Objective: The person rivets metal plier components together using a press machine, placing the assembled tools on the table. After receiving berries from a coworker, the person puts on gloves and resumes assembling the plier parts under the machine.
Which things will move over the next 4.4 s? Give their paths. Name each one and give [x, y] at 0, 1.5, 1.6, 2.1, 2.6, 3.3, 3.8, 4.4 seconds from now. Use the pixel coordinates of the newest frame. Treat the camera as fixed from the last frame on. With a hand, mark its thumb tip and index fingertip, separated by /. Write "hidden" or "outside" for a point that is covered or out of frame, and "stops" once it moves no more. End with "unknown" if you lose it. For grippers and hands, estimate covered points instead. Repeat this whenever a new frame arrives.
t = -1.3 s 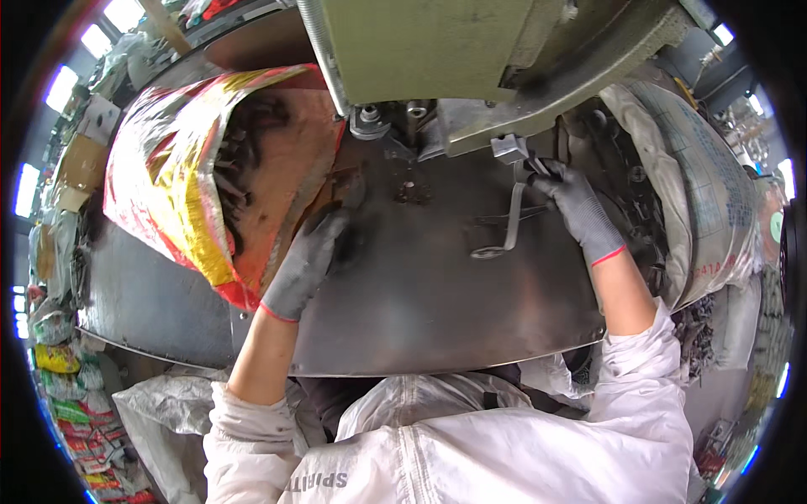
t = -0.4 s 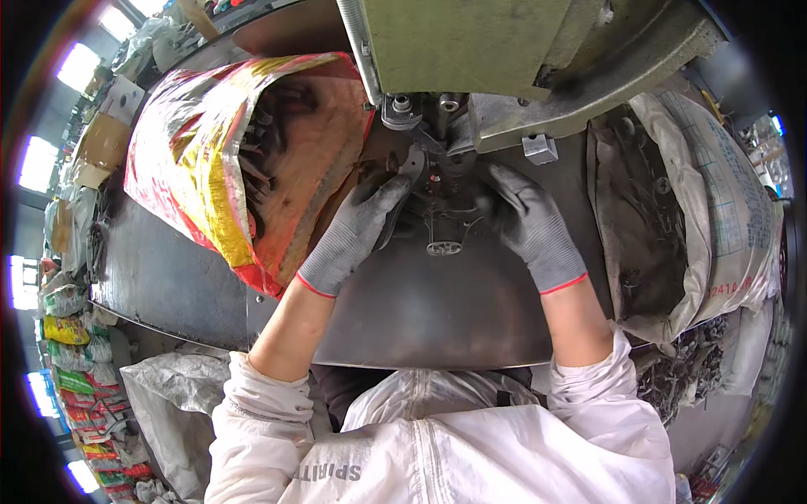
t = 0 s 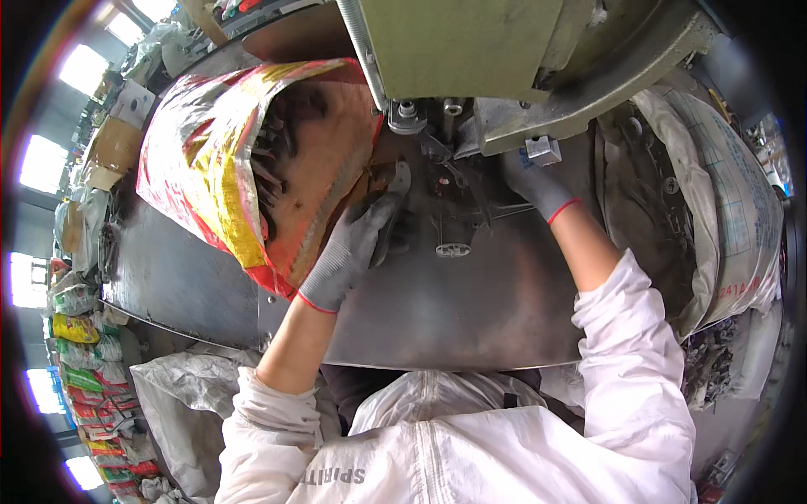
steel plier body with jaw: [454, 224] [468, 179] [471, 189] [463, 185] [465, 192] [356, 252] stops
steel plier handle: [395, 195] [435, 171] [446, 176] [426, 211] [449, 220] [331, 224] [331, 224] hidden
steel plier body with jaw: hidden hidden hidden hidden hidden [511, 225] [487, 227] [496, 173]
steel plier handle: hidden hidden hidden hidden hidden hidden [287, 155] [395, 190]
left hand: [393, 204]/[404, 204] [432, 186]/[441, 172] [428, 198]/[437, 191] [232, 200]/[228, 184] [271, 211]/[252, 179] [272, 215]/[282, 201] [280, 179]/[280, 159] [404, 208]/[400, 197]
right hand: [507, 148]/[503, 135] [465, 178]/[464, 171] [467, 180]/[465, 174] [466, 189]/[462, 189] [470, 202]/[465, 197] [531, 192]/[513, 169] [521, 239]/[520, 221] [511, 178]/[503, 167]

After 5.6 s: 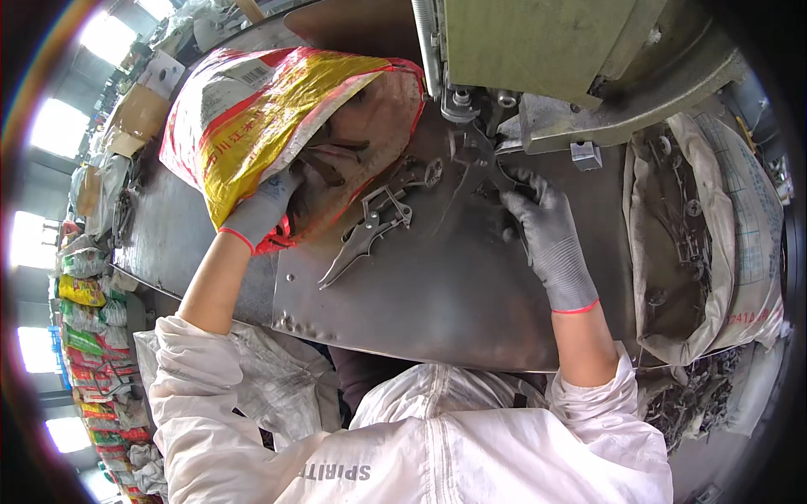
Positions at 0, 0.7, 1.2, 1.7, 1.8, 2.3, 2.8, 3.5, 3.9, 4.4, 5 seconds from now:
steel plier body with jaw: [499, 179] [494, 201] [442, 269] stops
steel plier handle: [451, 199] [449, 211] [435, 244] [419, 284] stops
steel plier body with jaw: hidden hidden hidden [512, 176] [506, 175] [498, 181] [504, 192] [502, 200] [419, 266] stops
steel plier handle: hidden [297, 162] [450, 210] [467, 177] [465, 178] [455, 205] [460, 214] hidden hidden [405, 275] [405, 275]
steel plier body with jaw: hidden hidden hidden hidden hidden hidden hidden hidden hidden [569, 178] [497, 179]
steel plier handle: hidden hidden hidden hidden hidden hidden [324, 132] [463, 201] [419, 205] [465, 177] [448, 200]
left hand: [297, 181]/[303, 158] [301, 180]/[290, 147] [453, 235]/[439, 232] [452, 206]/[469, 165] [450, 208]/[470, 172] [324, 164]/[323, 150] [343, 153]/[333, 135] [469, 231]/[464, 218] [433, 219]/[425, 183] [456, 190]/[458, 172] [446, 185]/[439, 185]
right hand: [506, 194]/[503, 177] [506, 194]/[504, 178] [583, 159]/[579, 138] [514, 192]/[510, 180] [510, 190]/[508, 175] [504, 200]/[506, 188] [507, 208]/[510, 195] [498, 212]/[498, 203] [659, 210]/[665, 219] [546, 188]/[542, 179] [500, 194]/[500, 178]

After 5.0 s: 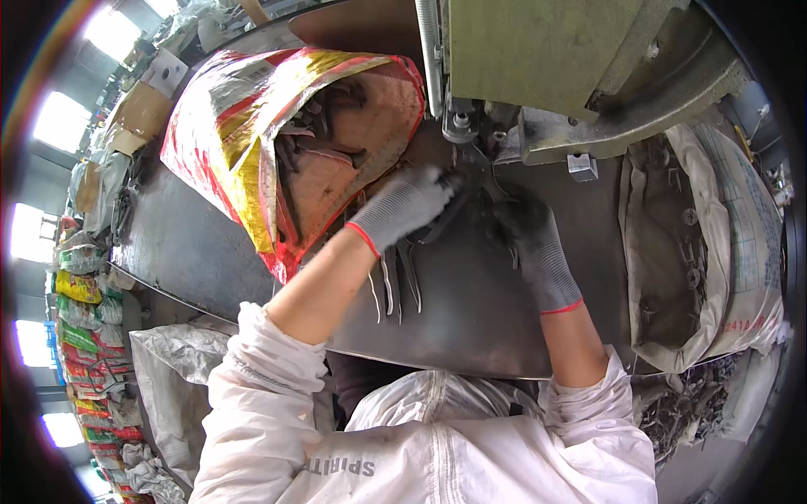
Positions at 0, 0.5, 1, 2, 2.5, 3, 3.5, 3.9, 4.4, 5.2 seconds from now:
red and yellow woven sack: [280, 145] [284, 138] [298, 139] [298, 139] [298, 139] [298, 139] [298, 139] [285, 133] [285, 142] [285, 142]
steel plier body with jaw: [497, 189] [507, 185] [515, 207] [435, 264] stops
steel plier handle: [448, 208] [448, 208] [473, 232] [420, 281] stops
steel plier body with jaw: hidden hidden hidden [562, 188] [516, 186] [511, 178] [500, 191] [503, 196] [512, 199] [460, 238]
steel plier handle: hidden hidden [425, 189] [470, 180] [472, 186] [470, 181] [454, 212] [455, 223] [485, 233] [441, 261]
steel plier handle: hidden hidden hidden hidden hidden hidden hidden hidden [399, 180] [436, 209]
left hand: [446, 193]/[439, 193] [321, 161]/[322, 147] [396, 201]/[398, 182] [445, 200]/[453, 178] [466, 193]/[462, 183] [474, 180]/[463, 184] [338, 142]/[324, 136] [320, 180]/[320, 152] [399, 224]/[395, 207] [431, 223]/[429, 213]
right hand: [499, 204]/[499, 187] [506, 204]/[504, 183] [504, 225]/[502, 206] [539, 181]/[537, 170] [502, 191]/[502, 177] [505, 193]/[501, 184] [493, 202]/[493, 190] [498, 205]/[497, 193] [502, 212]/[496, 204] [658, 201]/[662, 205]

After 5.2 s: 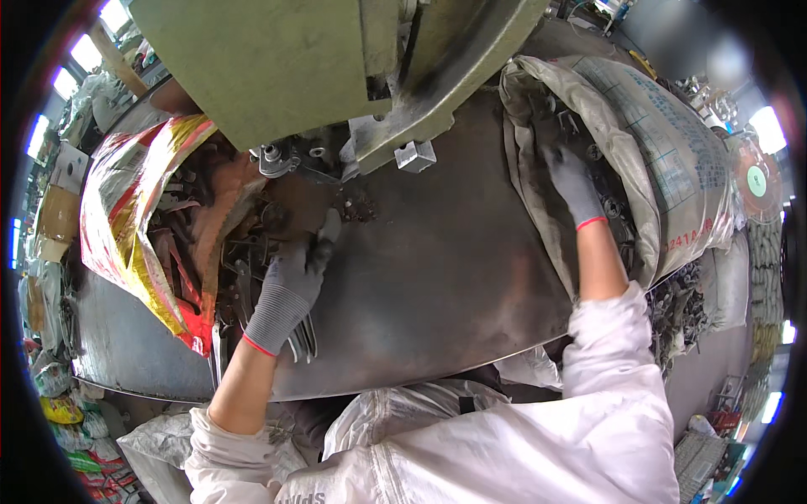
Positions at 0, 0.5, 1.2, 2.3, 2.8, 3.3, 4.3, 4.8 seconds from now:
steel plier body with jaw: [320, 269] [295, 305] [295, 305] [295, 305] [295, 305] hidden hidden hidden
steel plier handle: [319, 293] [297, 321] [297, 321] [297, 321] [297, 321] hidden hidden hidden
steel plier body with jaw: hidden [416, 182] [368, 199] [371, 204] [378, 212] [307, 307] stops
steel plier handle: [325, 237] [333, 210] [344, 212] [338, 233] [370, 249] [297, 324] stops
steel plier body with jaw: hidden hidden hidden hidden hidden hidden [400, 184] [373, 202]
steel plier handle: hidden hidden hidden hidden [200, 253] [199, 227] [325, 226] [335, 234]
left hand: [319, 253]/[315, 245] [322, 220]/[322, 217] [318, 225]/[332, 202] [188, 247]/[172, 222] [201, 277]/[188, 259] [194, 249]/[206, 243] [324, 224]/[322, 215] [325, 204]/[323, 208]
right hand: [547, 150]/[554, 152] [409, 201]/[404, 184] [375, 220]/[365, 190] [376, 225]/[370, 201] [384, 234]/[378, 210] [438, 181]/[463, 152] [403, 184]/[393, 171] [374, 207]/[367, 201]

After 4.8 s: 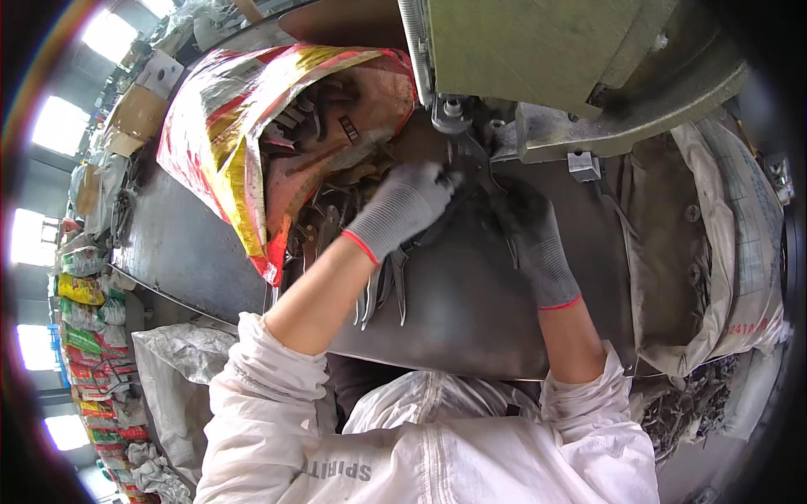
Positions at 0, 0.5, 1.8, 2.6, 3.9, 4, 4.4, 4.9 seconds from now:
red and yellow woven sack: [275, 141] [265, 132] [268, 143] [268, 143] [273, 132] [259, 137] [266, 141] [266, 141]
steel plier body with jaw: [496, 189] [487, 183] [409, 218] [409, 218] [409, 218] [409, 218] [409, 218] hidden
steel plier body with jaw: hidden hidden [544, 181] [495, 177] [491, 181] [482, 186] [491, 199] [396, 281]
steel plier handle: hidden hidden [441, 202] [452, 205] [447, 211] [441, 208] [459, 229] [375, 289]
steel plier handle: hidden hidden hidden hidden hidden hidden [364, 195] [486, 200]
left hand: [443, 174]/[438, 178] [344, 118]/[330, 106] [445, 193]/[438, 187] [463, 178]/[456, 183] [314, 151]/[313, 139] [300, 140]/[298, 126] [368, 193]/[377, 173] [478, 238]/[475, 223]
right hand: [495, 195]/[487, 186] [495, 193]/[486, 183] [548, 190]/[547, 165] [500, 190]/[498, 174] [493, 193]/[489, 180] [487, 190]/[486, 176] [491, 203]/[489, 196] [513, 134]/[509, 123]

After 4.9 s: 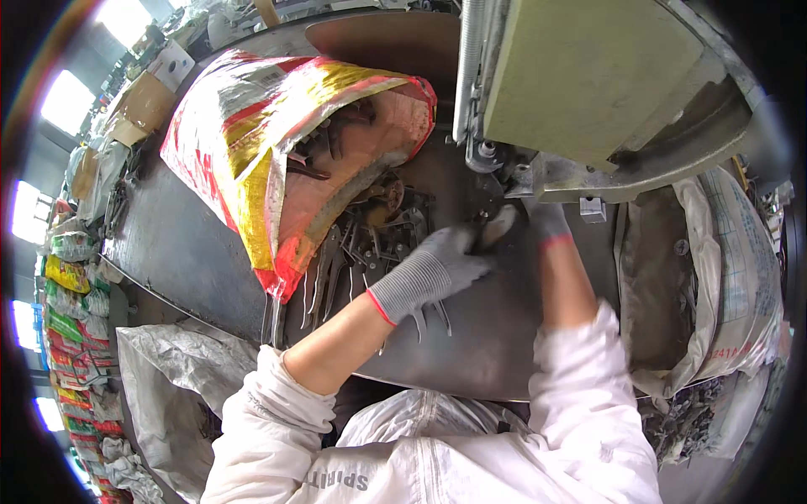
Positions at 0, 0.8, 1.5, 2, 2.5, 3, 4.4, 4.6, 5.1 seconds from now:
steel plier body with jaw: hidden hidden [538, 234] [505, 234] [507, 217] [511, 221] [446, 314] stops
steel plier handle: [494, 229] [458, 210] [471, 211] [455, 239] [454, 238] [462, 248] [439, 325] stops
steel plier body with jaw: hidden hidden hidden hidden hidden hidden hidden [550, 183] [512, 213]
steel plier handle: hidden hidden hidden hidden hidden hidden [341, 152] [468, 254] [474, 218]
left hand: [485, 264]/[481, 251] [451, 221]/[442, 207] [460, 219]/[455, 207] [439, 217]/[437, 210] [306, 149]/[296, 132] [290, 149]/[282, 130] [325, 166]/[321, 148] [463, 256]/[455, 251] [477, 222]/[470, 215]
right hand: [519, 167]/[516, 156] [532, 191]/[547, 177] [525, 205]/[519, 194] [498, 219]/[493, 215] [505, 218]/[502, 210] [499, 220]/[495, 215] [532, 179]/[535, 162] [543, 191]/[546, 176] [522, 218]/[516, 210]

